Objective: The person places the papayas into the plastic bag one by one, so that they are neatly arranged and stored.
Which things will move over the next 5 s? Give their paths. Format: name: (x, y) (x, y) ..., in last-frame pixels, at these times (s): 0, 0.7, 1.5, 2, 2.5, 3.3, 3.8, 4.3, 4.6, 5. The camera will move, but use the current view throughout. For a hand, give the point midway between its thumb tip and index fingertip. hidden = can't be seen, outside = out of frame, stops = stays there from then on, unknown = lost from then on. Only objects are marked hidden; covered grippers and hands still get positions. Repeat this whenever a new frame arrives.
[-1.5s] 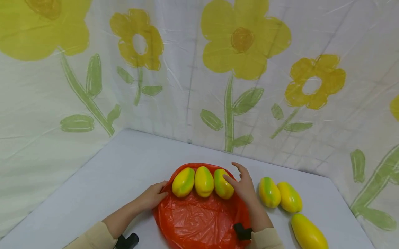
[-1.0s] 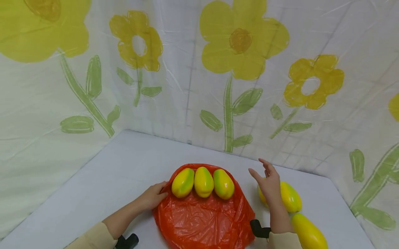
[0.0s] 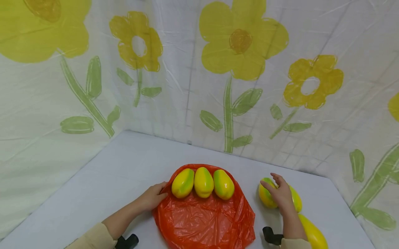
yellow papaya with a green stripe: (268, 193) (262, 191) (261, 190) (261, 190) (266, 188) (260, 188) (251, 190) (222, 197) (208, 202) (193, 209)
right hand: (264, 177) (255, 182) (255, 184) (256, 185) (263, 179) (260, 177) (253, 179) (221, 185) (207, 190) (193, 195)

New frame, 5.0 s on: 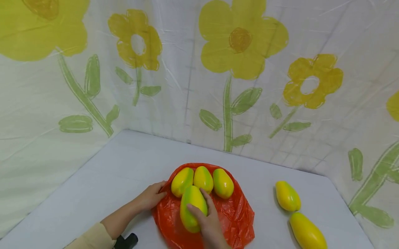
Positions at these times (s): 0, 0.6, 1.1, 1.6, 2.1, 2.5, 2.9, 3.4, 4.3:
yellow papaya with a green stripe: (193, 209) (175, 218) (172, 220) (171, 219) (171, 217) stops
right hand: (193, 195) (177, 204) (172, 206) (171, 205) (172, 204) (172, 203) (172, 203) (178, 202) (206, 199)

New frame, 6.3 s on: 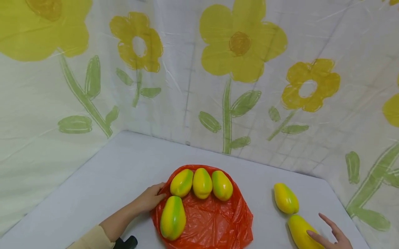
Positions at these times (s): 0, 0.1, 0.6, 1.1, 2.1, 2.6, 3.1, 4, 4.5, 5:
yellow papaya: (305, 233) (305, 233) (303, 233) (299, 232) (303, 229) (300, 225) (287, 217) (237, 211) (224, 212) (212, 214)
right hand: (313, 223) (309, 223) (295, 226) (290, 227) (294, 221) (294, 212) (281, 204) (234, 199) (221, 199) (209, 201)

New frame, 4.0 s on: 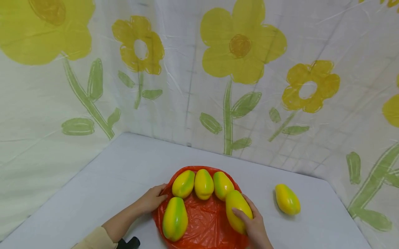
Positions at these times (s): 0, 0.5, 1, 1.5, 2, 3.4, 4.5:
yellow papaya: (239, 212) (226, 212) (213, 214) (203, 217) stops
right hand: (236, 200) (223, 200) (211, 202) (203, 204) (199, 205) (201, 207) (254, 180)

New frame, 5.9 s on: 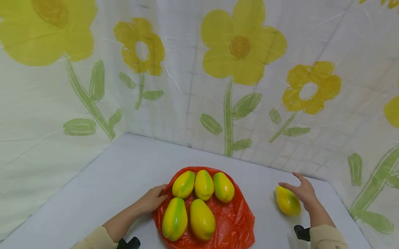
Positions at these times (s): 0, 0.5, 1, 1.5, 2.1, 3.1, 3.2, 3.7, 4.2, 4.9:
yellow papaya: (288, 201) (288, 201) (285, 201) (285, 200) (286, 194) (270, 192) (267, 193) (253, 198) (241, 204) (228, 214)
right hand: (285, 177) (277, 187) (276, 191) (278, 191) (279, 184) (263, 181) (260, 182) (244, 186) (232, 191) (219, 201)

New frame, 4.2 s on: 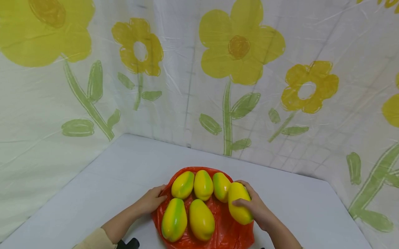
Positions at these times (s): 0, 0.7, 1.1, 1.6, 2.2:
yellow papaya: (240, 203) (228, 214) (223, 219) (223, 225) hidden
right hand: (232, 191) (219, 201) (213, 205) (213, 207) unknown

